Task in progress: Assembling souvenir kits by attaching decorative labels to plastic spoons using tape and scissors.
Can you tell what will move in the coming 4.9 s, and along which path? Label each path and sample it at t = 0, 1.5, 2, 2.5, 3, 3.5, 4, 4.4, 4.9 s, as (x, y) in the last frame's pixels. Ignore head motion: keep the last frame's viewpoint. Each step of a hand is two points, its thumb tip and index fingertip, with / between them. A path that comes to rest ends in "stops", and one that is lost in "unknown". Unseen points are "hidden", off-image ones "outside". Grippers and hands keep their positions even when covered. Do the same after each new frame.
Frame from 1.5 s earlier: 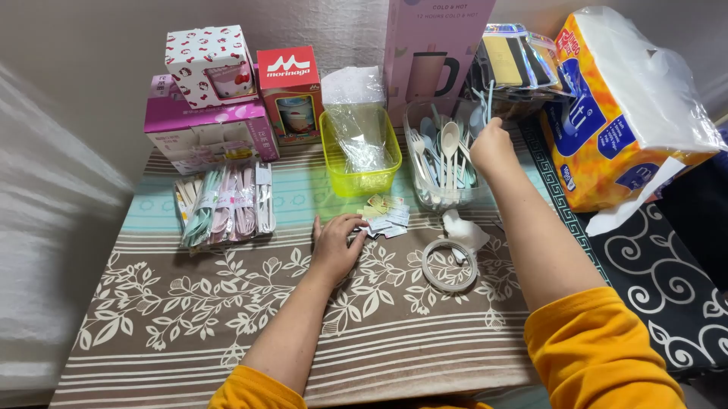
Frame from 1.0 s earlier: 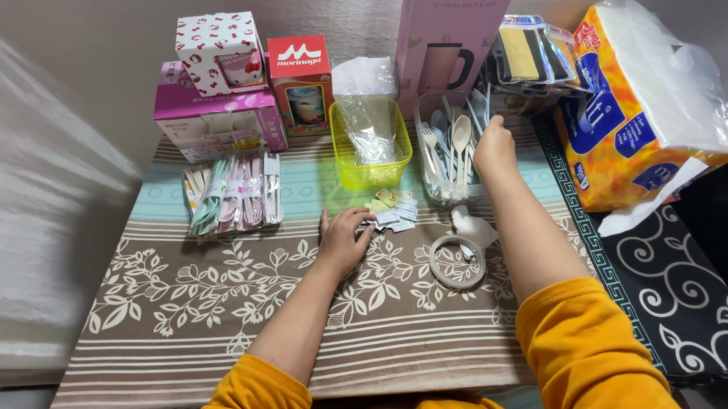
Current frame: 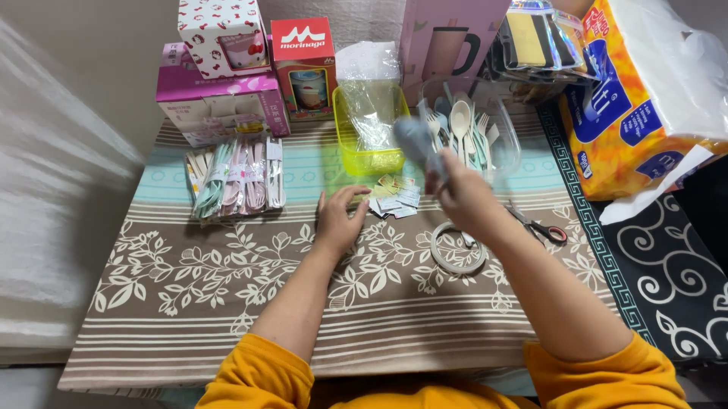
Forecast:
light blue plastic spoon: (423, 152) (376, 242) (371, 251) stops
light blue plastic fork: (430, 150) (383, 230) (376, 259) hidden hidden hidden (396, 267) stops
light blue chopstick: (432, 145) (385, 253) (370, 264) (400, 273) stops
light blue chopstick: (428, 157) (379, 259) (366, 268) (375, 272) stops
clear plastic sleeve: hidden hidden hidden hidden (374, 105) (370, 82) (403, 195) (358, 229) (294, 274)
left hand: (368, 203)/(372, 194) (353, 213)/(353, 222) (361, 219)/(358, 221) (363, 161)/(365, 154) (381, 116)/(379, 121) (371, 109)/(374, 96) (399, 211)/(384, 166) (340, 196)/(351, 192) (291, 252)/(275, 220)
right hand: (434, 194)/(432, 167) (402, 235)/(399, 228) (377, 277)/(372, 232) (369, 275)/(357, 245) (369, 274)/(358, 243) (369, 274)/(360, 240) (400, 228)/(399, 230) (379, 261)/(385, 262) (478, 214)/(480, 202)

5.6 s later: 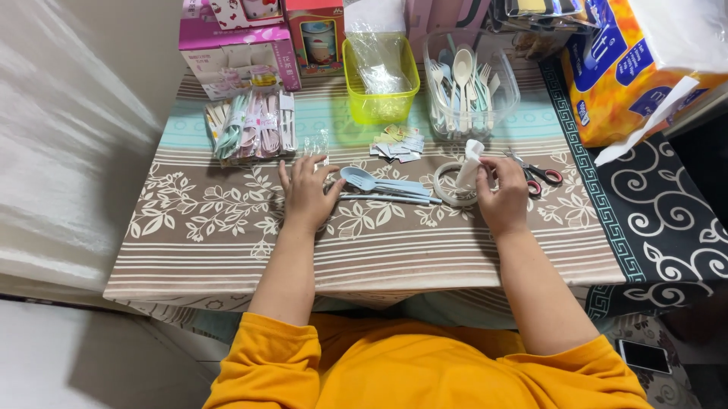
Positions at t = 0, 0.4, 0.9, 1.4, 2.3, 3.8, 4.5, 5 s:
light blue plastic spoon: (380, 183) (380, 183) (382, 182) (416, 158) (477, 27) (446, 41) (442, 52) (446, 56)
crumpled white tissue: (470, 162) (462, 169) (458, 171) (451, 165) (473, 64) (471, 26) (459, 27) (468, 27)
left hand: (344, 181)/(337, 172) (346, 181)/(339, 170) (349, 171)/(344, 159) (390, 142)/(394, 133) (457, 107)/(455, 85) (432, 96)/(431, 54) (431, 91)/(434, 70) (431, 93)/(438, 71)
right hand: (483, 166)/(481, 161) (474, 170)/(473, 165) (468, 173)/(467, 168) (464, 168)/(462, 160) (460, 54)/(477, 52) (477, 25)/(478, 31) (458, 36)/(460, 28) (474, 35)/(474, 42)

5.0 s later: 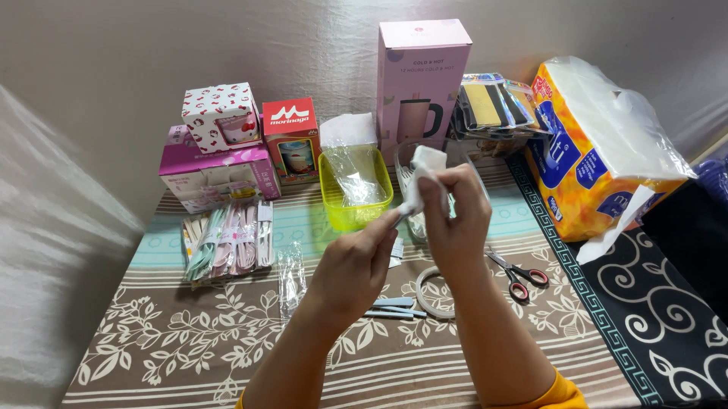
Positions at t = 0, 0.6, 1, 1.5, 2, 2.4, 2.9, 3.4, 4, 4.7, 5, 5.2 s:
light blue plastic spoon: (400, 211) (394, 199) (398, 188) (396, 185) (400, 188) (400, 206) (392, 187) (385, 208) (403, 203) (365, 202) (364, 208) (350, 209)
crumpled white tissue: (421, 176) (442, 160) (405, 198) (382, 210) (390, 210) (414, 188) (387, 216) (391, 201) (437, 201) (377, 229) (364, 230) (353, 240)
left hand: (393, 233)/(399, 210) (376, 219)/(396, 238) (382, 224)/(395, 186) (377, 223)/(390, 188) (385, 227)/(399, 195) (390, 234)/(403, 207) (385, 233)/(379, 178) (385, 232)/(385, 195) (389, 232)/(396, 183) (360, 205)/(383, 191) (367, 206)/(379, 188) (346, 198)/(355, 188)
right hand: (428, 181)/(430, 184) (457, 166)/(446, 171) (404, 190)/(412, 195) (392, 205)/(392, 199) (398, 200)/(399, 197) (423, 187)/(423, 183) (407, 202)/(405, 193) (400, 203)/(395, 195) (423, 209)/(416, 211) (385, 227)/(373, 217) (368, 222)/(363, 229) (370, 234)/(370, 244)

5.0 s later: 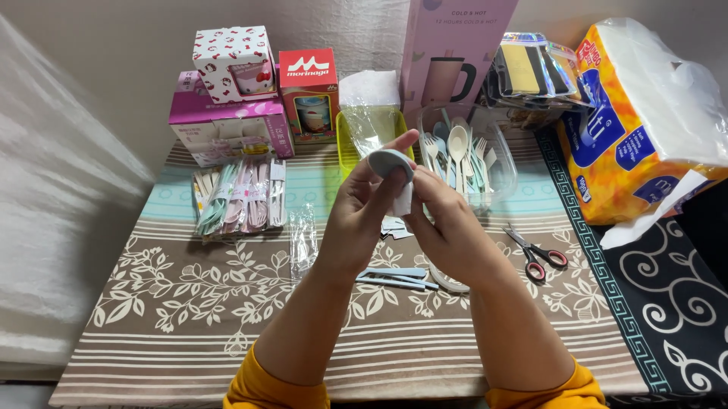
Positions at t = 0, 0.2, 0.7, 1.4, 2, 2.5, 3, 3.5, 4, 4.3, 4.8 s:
light blue plastic spoon: (396, 173) (380, 173) (414, 212) (405, 265) (439, 230) (463, 187) (468, 213) (429, 224) (395, 229) (362, 247) (337, 259)
clear plastic sleeve: (303, 245) (303, 245) (303, 245) (303, 245) (309, 257) (354, 223) (382, 223) (387, 230) (379, 239) (365, 248) (358, 252)
crumpled white tissue: (403, 198) (386, 208) (466, 245) (470, 269) (471, 278) stops
left hand: (401, 171)/(414, 152) (378, 160)/(387, 150) (387, 196)/(389, 192) (374, 277)/(376, 263) (325, 224)/(285, 222) (362, 213)/(355, 182) (387, 232)/(389, 204) (395, 244)/(399, 213) (394, 239)/(394, 212) stops
right hand: (399, 189)/(392, 196) (399, 202)/(397, 213) (469, 237)/(476, 251) (471, 269)/(490, 240) (483, 204)/(452, 205) (500, 161)/(465, 164) (512, 214)/(478, 206) (466, 201)/(441, 210) (438, 211)/(449, 205) (405, 225)/(404, 225) (391, 242)/(395, 229)

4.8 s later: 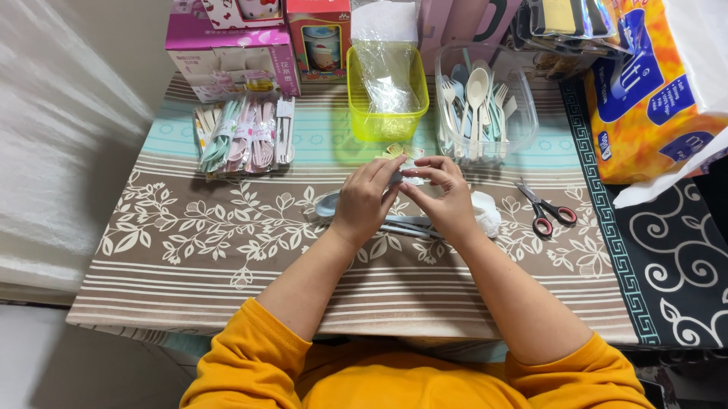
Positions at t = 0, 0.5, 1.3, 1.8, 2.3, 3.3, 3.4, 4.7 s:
light blue plastic spoon: (344, 200) (328, 204) (326, 199) (326, 199) (326, 199) (326, 199) (326, 199) (342, 193)
light blue plastic fork: (404, 219) (404, 219) (417, 180) (427, 206) (427, 200) (430, 175) (416, 181) (471, 176)
clear plastic sleeve: (366, 191) (356, 194) (344, 194) (344, 194) (344, 194) (344, 194) (344, 194) (352, 190)
crumpled white tissue: (485, 212) (485, 212) (462, 175) (453, 186) (434, 195) (427, 213) (422, 224) (459, 208)
left hand: (401, 183)/(405, 156) (393, 180)/(402, 158) (407, 188)/(405, 185) (427, 211)/(425, 206) (423, 205)/(422, 201) (422, 190)/(420, 184) (423, 190)/(423, 193) (366, 198)/(347, 178)
right hand: (400, 186)/(404, 173) (411, 179)/(410, 173) (463, 173)/(465, 167) (450, 177)/(446, 177) (426, 189)/(428, 187) (420, 204)/(418, 219) (416, 215)/(423, 230) (493, 160)/(489, 166)

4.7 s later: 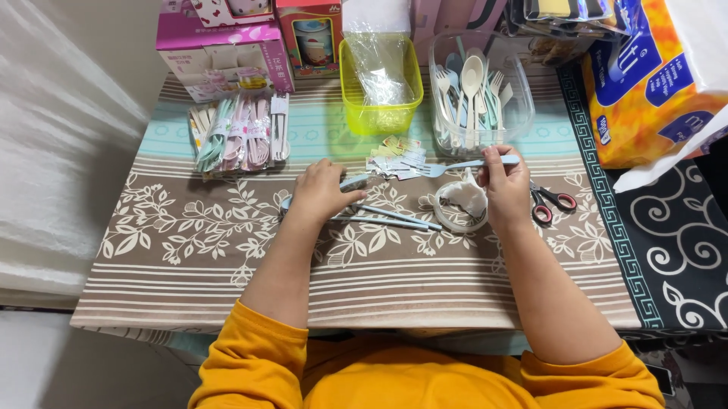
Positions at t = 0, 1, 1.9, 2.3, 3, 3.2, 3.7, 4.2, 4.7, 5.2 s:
light blue plastic spoon: (339, 189) (323, 196) (329, 198) (328, 198) (324, 196) (328, 190) stops
light blue plastic fork: (466, 165) (428, 175) (388, 181) (383, 181) (363, 185) (333, 186) stops
light blue chopstick: (396, 215) (396, 215) (396, 215) (396, 215) (396, 215) (401, 216) (403, 176) (402, 187) (425, 160) (452, 168)
clear plastic sleeve: (348, 184) (362, 187) (363, 187) (365, 187) (365, 185) (353, 184) stops
crumpled white tissue: (465, 197) (465, 197) (465, 197) (465, 197) (465, 197) (459, 193) (477, 152) (424, 191) (475, 151) (472, 152)
left hand: (364, 193)/(344, 173) (383, 193)/(381, 181) (396, 187)/(395, 165) (397, 185)/(396, 164) (390, 184)/(391, 161) (393, 202)/(392, 196) (392, 182)/(391, 179) (393, 187)/(394, 184) (399, 174)/(401, 180) (410, 190)/(409, 190)
right hand: (490, 148)/(485, 155) (485, 154)/(452, 164) (438, 169)/(428, 168) (423, 181)/(427, 170) (432, 178)/(432, 170) (459, 183)/(470, 184) (491, 151)/(494, 136) (434, 186)/(437, 185) (484, 152)/(474, 154) (477, 159)/(466, 173)

